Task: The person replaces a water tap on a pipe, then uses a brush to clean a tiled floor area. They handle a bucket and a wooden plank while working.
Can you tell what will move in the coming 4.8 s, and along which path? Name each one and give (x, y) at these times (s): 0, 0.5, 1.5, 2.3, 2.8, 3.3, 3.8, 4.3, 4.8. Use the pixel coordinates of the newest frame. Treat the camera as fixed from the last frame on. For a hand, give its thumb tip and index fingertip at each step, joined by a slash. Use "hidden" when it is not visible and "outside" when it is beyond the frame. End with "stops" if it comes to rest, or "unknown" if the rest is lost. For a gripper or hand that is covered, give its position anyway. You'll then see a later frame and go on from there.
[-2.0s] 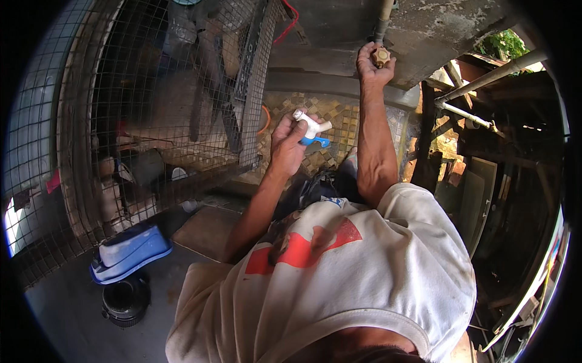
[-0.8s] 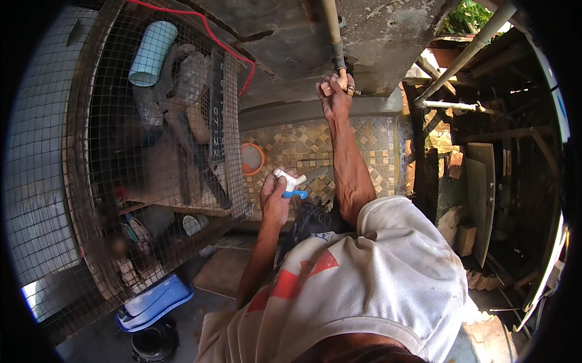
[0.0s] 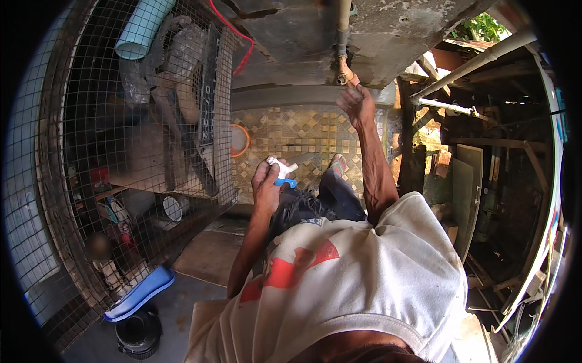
white plastic tap with blue handle: (284, 172) (284, 170) (288, 168) (283, 170) (284, 168) (286, 168) (295, 163) (319, 97) (313, 88)
old brass-colored tap with knob: (346, 74) (350, 72) (339, 74) (337, 75) (340, 78) (347, 77) (337, 81) (338, 84) (345, 83)
left hand: (275, 164)/(278, 158) (275, 162)/(277, 155) (280, 160)/(282, 153) (275, 162)/(279, 157) (276, 161)/(277, 154) (279, 159)/(282, 154) (295, 150)/(294, 149) (329, 82)/(326, 72) (327, 75)/(330, 66)
right hand: (358, 84)/(354, 84) (338, 78)/(346, 72) (357, 80)/(340, 75) (344, 87)/(349, 79) (341, 91)/(347, 79) (348, 81)/(343, 76) (346, 90)/(339, 81) (355, 91)/(349, 95) (335, 88)/(338, 86)

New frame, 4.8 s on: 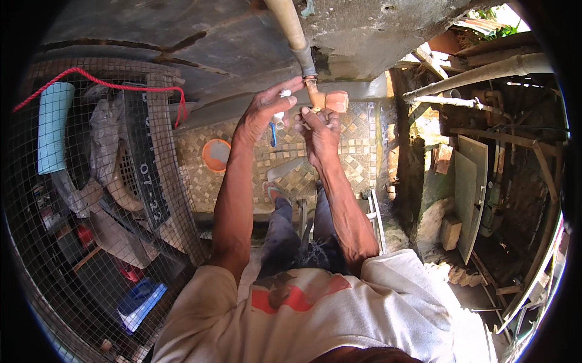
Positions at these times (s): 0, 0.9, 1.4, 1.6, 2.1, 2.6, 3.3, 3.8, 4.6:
white plastic tap with blue handle: (278, 116) (279, 111) (274, 122) (272, 117) (267, 117) (280, 115) (266, 123) (314, 110) (308, 89)
old brass-colored tap with knob: (321, 99) (313, 104) (320, 101) (321, 101) (309, 97) (314, 103) (305, 109) (339, 184) (343, 187)
left hand: (293, 99)/(299, 81) (296, 97)/(303, 90) (290, 113)/(293, 88) (283, 107)/(287, 85) (280, 104)/(287, 92) (296, 101)/(300, 91) (275, 107)/(281, 95) (320, 94)/(322, 91) (313, 69)/(313, 75)
right hand: (308, 108)/(312, 104) (315, 123)/(316, 102) (318, 111)/(311, 108) (308, 116)/(323, 107) (312, 124)/(303, 119) (329, 115)/(303, 121) (322, 125)/(321, 113) (337, 198)/(344, 191) (341, 204)/(347, 196)

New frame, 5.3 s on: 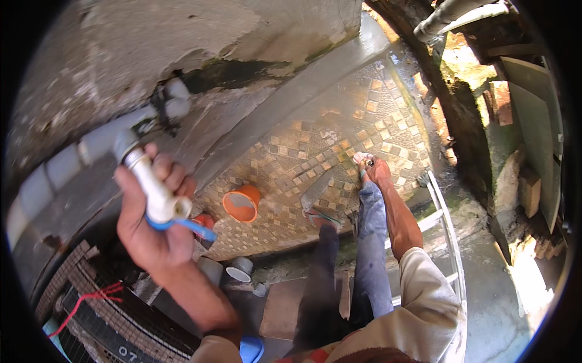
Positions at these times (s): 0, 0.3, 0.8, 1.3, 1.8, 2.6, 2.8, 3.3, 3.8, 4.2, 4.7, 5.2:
white plastic tap with blue handle: (164, 201) (175, 204) (189, 183) (196, 180) (193, 179) (194, 177) (189, 175) (185, 173) (196, 170) (194, 176) (191, 174) (194, 171)
old brass-colored tap with knob: (366, 162) (348, 149) (342, 165) stops
left hand: (123, 181)/(159, 151) (125, 179)/(165, 148) (152, 155)/(184, 137) (157, 158)/(188, 135) (155, 152)/(187, 127) (150, 148)/(193, 127) (153, 143)/(190, 124) (151, 144)/(180, 123) (153, 149)/(181, 124) (156, 150)/(189, 120) (157, 145)/(184, 119) (152, 145)/(181, 121)
right hand: (367, 173)/(372, 167) (346, 159)/(352, 148) (197, 206)/(204, 165) (209, 183)/(207, 163) (206, 205)/(195, 171) (199, 183)/(176, 198) (199, 180)/(170, 199) (209, 198)/(177, 163) (195, 184)/(205, 172) (202, 174)/(187, 187) (204, 175)/(181, 182) (212, 192)/(203, 176)

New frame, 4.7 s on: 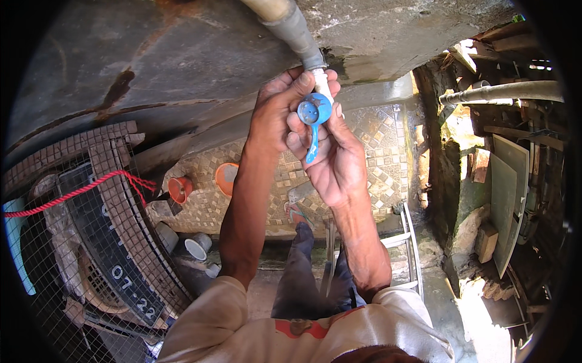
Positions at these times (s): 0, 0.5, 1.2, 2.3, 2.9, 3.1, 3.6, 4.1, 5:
white plastic tap with blue handle: (318, 105) (319, 105) (332, 101) (319, 107) (334, 98) (330, 101) (323, 97) (319, 94) (324, 99)
left hand: (308, 74)/(321, 72) (307, 71)/(320, 71) (308, 70)/(324, 74) (310, 70)/(320, 72) (307, 70)/(316, 71) (311, 71)/(320, 74) (310, 70)/(314, 72) (294, 54)/(283, 46) (297, 53)/(288, 47)
right hand: (338, 109)/(309, 106) (319, 125)/(326, 111) (329, 109)/(313, 116) (348, 108)/(323, 115) (317, 111)/(320, 112) (335, 105)/(298, 123) (317, 130)/(338, 92) (312, 118)/(336, 93) (309, 114)/(335, 113)

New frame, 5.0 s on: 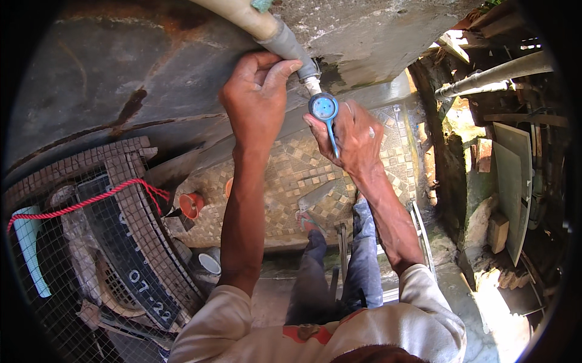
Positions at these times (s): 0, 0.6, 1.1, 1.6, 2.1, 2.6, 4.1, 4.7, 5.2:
white plastic tap with blue handle: (321, 104) (319, 105) (319, 108) (336, 100) (315, 86) (317, 93) (337, 100) (325, 95) (333, 97)
left hand: (292, 64)/(283, 59) (294, 62)/(284, 59) (301, 112)/(309, 108) (330, 116)/(310, 106) (321, 110)/(334, 123) (333, 120)/(323, 116) (318, 111)/(301, 96) (332, 113)/(321, 124) (344, 115)/(331, 118)
right hand: (308, 119)/(333, 117) (319, 155)/(325, 147) (328, 97)/(330, 106) (349, 106)/(318, 116) (311, 94)/(334, 92) (321, 92)/(301, 101) (366, 76)/(337, 93) (328, 78)/(332, 96) (340, 78)/(319, 91)

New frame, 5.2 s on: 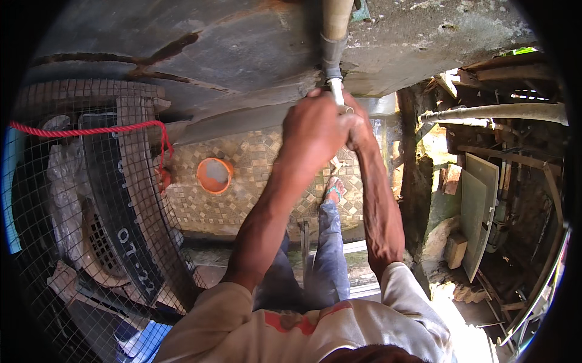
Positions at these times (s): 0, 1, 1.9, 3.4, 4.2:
white plastic tap with blue handle: (339, 98) (326, 97) hidden (331, 88) (324, 100)
left hand: (348, 115)/(333, 116) (339, 109)/(312, 96) (341, 113)/(344, 103) (324, 101)/(335, 96) (336, 101)/(310, 96)
right hand: (349, 84)/(325, 91) (343, 79)/(319, 93) (317, 93)/(339, 87) (325, 93)/(341, 100) (335, 96)/(327, 102)

